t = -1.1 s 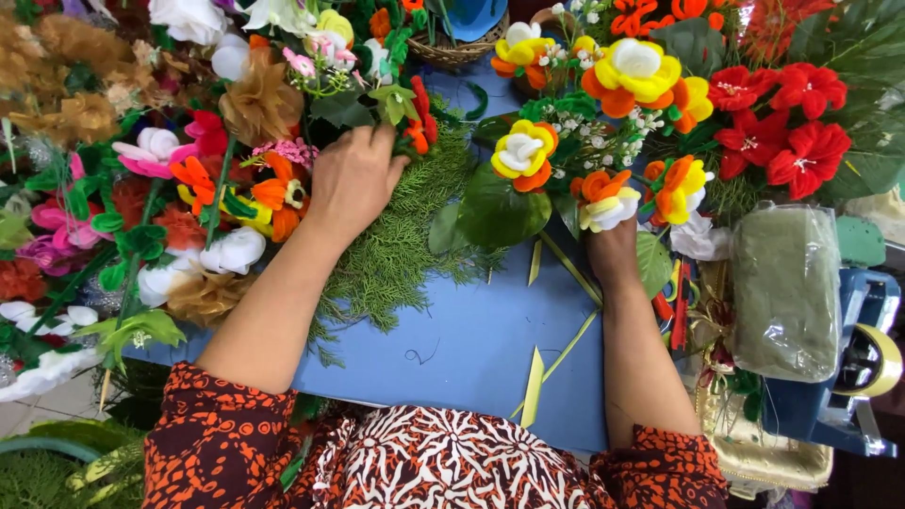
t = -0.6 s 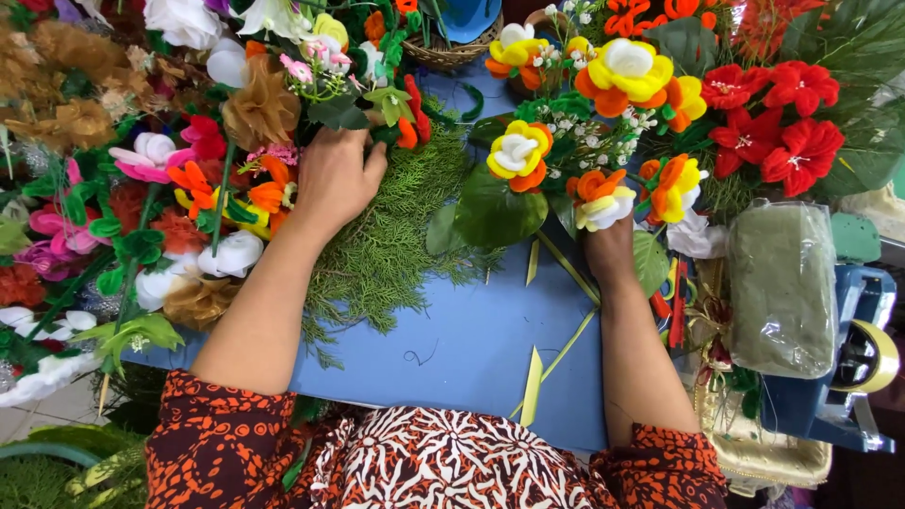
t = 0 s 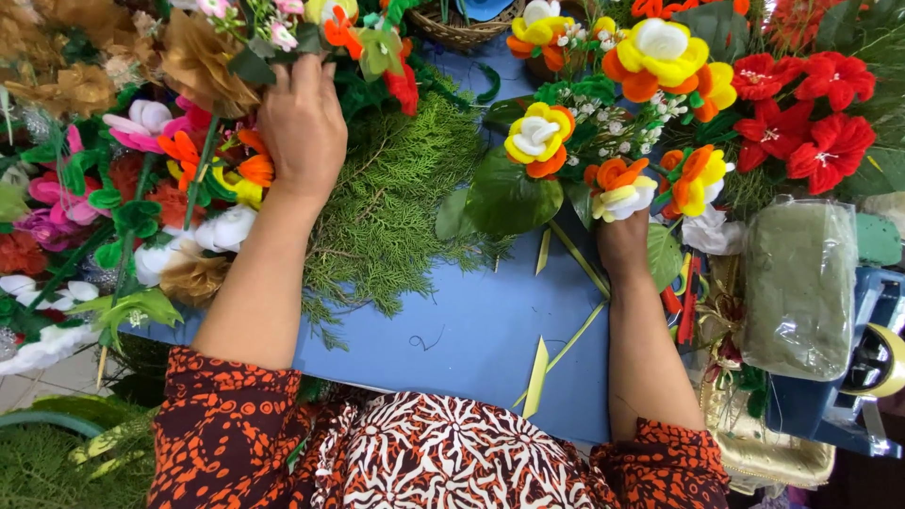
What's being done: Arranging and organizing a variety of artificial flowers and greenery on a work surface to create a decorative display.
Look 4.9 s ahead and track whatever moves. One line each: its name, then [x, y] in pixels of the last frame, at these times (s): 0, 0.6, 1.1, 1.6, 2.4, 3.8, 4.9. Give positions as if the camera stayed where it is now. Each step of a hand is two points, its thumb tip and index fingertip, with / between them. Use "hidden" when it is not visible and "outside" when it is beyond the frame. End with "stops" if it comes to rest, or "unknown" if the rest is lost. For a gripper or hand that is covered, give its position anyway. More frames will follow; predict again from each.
small pink blossom sprig with leaves: [266, 20] [304, 26] [289, 17] [302, 33] stops
brown fabric flower on green stem: [209, 64] [237, 69] [213, 46] [222, 52] stops
red and green flower stem: [390, 66] [403, 85] [392, 65] [407, 79] stops
left hand: [326, 65]/[327, 70] [371, 104]/[354, 72] [361, 81]/[344, 70] [391, 158]/[380, 133] [187, 377]/[220, 352] [206, 322]/[210, 319] [130, 354]/[124, 374]
right hand: [599, 189]/[605, 172] [600, 187]/[603, 173] [602, 184]/[603, 168] [618, 190]/[611, 177] [618, 191]/[621, 166] [609, 184]/[617, 153] [610, 198]/[611, 192]

